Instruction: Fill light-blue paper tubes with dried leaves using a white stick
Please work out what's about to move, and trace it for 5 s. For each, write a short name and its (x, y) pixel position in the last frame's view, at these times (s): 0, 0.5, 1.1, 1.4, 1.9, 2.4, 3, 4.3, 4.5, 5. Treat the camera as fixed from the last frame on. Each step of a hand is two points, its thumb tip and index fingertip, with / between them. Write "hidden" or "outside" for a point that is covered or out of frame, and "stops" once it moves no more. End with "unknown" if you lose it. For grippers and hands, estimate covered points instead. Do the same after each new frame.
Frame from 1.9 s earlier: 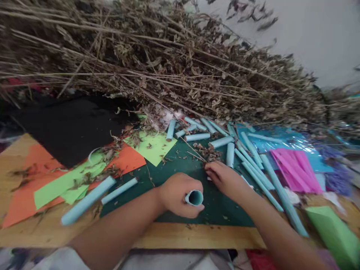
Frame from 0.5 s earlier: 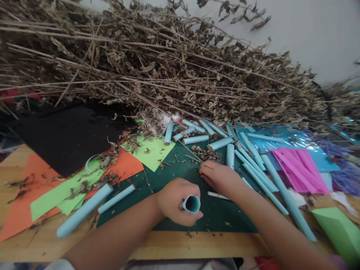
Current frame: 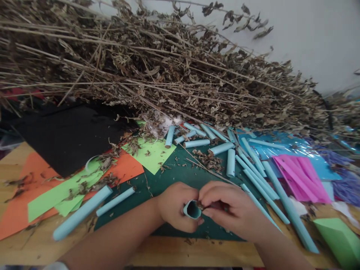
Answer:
small pinch of dried leaves: (200, 205) (193, 209) (194, 211) hidden hidden hidden hidden hidden hidden hidden
clump of dried leaves: (210, 161) (210, 161) (210, 161) (210, 161) (210, 161) (201, 159) (201, 159) (182, 213) (183, 213) (183, 210)
left hand: (201, 219)/(192, 212) (199, 221)/(197, 215) (201, 222)/(196, 214) (204, 226)/(211, 214) (203, 222)/(194, 213) (202, 221)/(193, 212) (202, 220)/(194, 210) (198, 222)/(194, 212) (199, 221)/(192, 213) (202, 229)/(196, 210)
right hand: (205, 208)/(204, 209) (206, 213)/(192, 209) (212, 231)/(196, 222) (189, 237)/(194, 224) (208, 157)/(197, 152) (205, 163)/(195, 152) (204, 160)/(201, 161) (205, 206)/(192, 206) (207, 209)/(192, 209) (203, 223)/(200, 227)

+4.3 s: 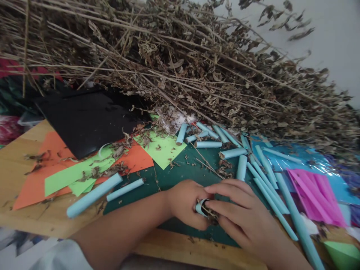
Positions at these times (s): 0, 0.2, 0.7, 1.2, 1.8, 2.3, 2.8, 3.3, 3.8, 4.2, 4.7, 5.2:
clump of dried leaves: (210, 213) (210, 213) (208, 209) (206, 206) (204, 206) (202, 209) (208, 218) (204, 207) (207, 206) hidden hidden hidden
left hand: (206, 223)/(203, 212) (207, 221)/(201, 212) (210, 229)/(205, 211) (210, 220)/(205, 211) (209, 220)/(208, 212) (212, 224)/(212, 213) (211, 223)/(207, 213) (210, 220)/(213, 213) (210, 226)/(208, 212) (209, 222)/(225, 210) (212, 218)/(204, 209) (212, 219)/(210, 213)
right hand: (219, 208)/(206, 206) (221, 212)/(205, 209) (216, 224)/(215, 229) (221, 210)/(220, 214) (210, 203)/(202, 208) (224, 215)/(210, 200) (227, 212)/(205, 207) (210, 205)/(200, 203) (209, 220)/(202, 211) (191, 251)/(197, 217) (221, 232)/(209, 212) (214, 221)/(206, 210)

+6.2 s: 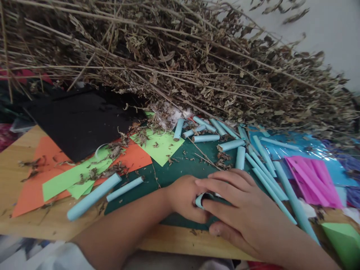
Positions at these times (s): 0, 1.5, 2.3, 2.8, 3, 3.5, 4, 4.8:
clump of dried leaves: hidden (224, 158) (229, 159) (226, 154) (231, 156) (233, 168) (222, 196) (208, 198)
left hand: (209, 215)/(215, 205) (213, 209)/(205, 203) (212, 210)/(204, 203) (213, 209)/(204, 203) (212, 209)/(204, 203) (213, 210)/(204, 203) (210, 208)/(207, 204) (215, 213)/(218, 196)
right hand: (207, 223)/(205, 212) (225, 165)/(227, 153) (226, 160)/(222, 157) (230, 157)/(225, 149) (232, 155)/(229, 149) (229, 167)/(232, 162) (222, 199)/(227, 190) (209, 210)/(208, 207)

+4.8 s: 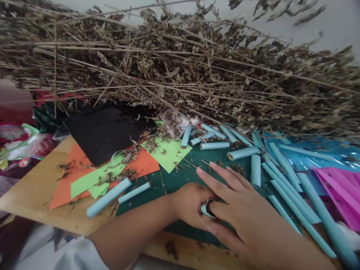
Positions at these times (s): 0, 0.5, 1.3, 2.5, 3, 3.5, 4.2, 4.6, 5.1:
dark dried leaf bits: (171, 248) (171, 248) (171, 248) (171, 248) (171, 248) (185, 232) (207, 206) (207, 205) hidden
left hand: (219, 225)/(224, 207) (215, 218)/(213, 208) (215, 221)/(214, 212) (221, 225)/(223, 204) (219, 225)/(210, 213) (217, 221)/(209, 212) (214, 221)/(213, 211) (216, 222)/(209, 210) (215, 221)/(214, 215)
right hand: (210, 220)/(211, 218) (216, 203)/(204, 188) (215, 220)/(206, 209) (205, 223)/(205, 209) (193, 257)/(189, 246) (174, 263)/(179, 264) (208, 210)/(208, 216) (226, 219)/(214, 215) (215, 203)/(210, 209)

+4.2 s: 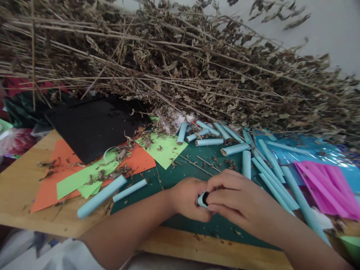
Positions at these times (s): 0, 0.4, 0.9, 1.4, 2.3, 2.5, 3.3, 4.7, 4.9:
small tuft of dried leaves: (231, 164) (231, 164) (231, 164) (231, 164) (233, 164) (234, 164) (208, 200) (207, 199) hidden
left hand: (212, 213)/(210, 204) (214, 214)/(207, 203) (212, 213)/(211, 208) (213, 216)/(216, 211) (213, 213)/(206, 206) (215, 213)/(206, 206) (210, 216)/(212, 204) (207, 210)/(205, 203) (208, 210)/(208, 206)
right hand: (208, 203)/(207, 209) (225, 211)/(214, 207) (214, 196)/(209, 202) (205, 229)/(208, 209) (231, 167)/(229, 159) (234, 166)/(231, 164) (215, 205)/(207, 199) (218, 203)/(220, 212) (215, 194)/(219, 201)

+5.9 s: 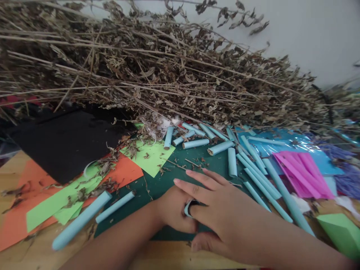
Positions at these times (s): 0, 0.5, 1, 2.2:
long light-blue paper tube: (288, 200) (288, 200) (288, 200) outside
left hand: (199, 221)/(216, 208) (200, 227)/(211, 219) (202, 219)/(195, 215) (203, 215)/(196, 214)
right hand: (192, 252)/(190, 220) (190, 251)/(190, 217) (232, 173)/(226, 164) outside/(319, 206)

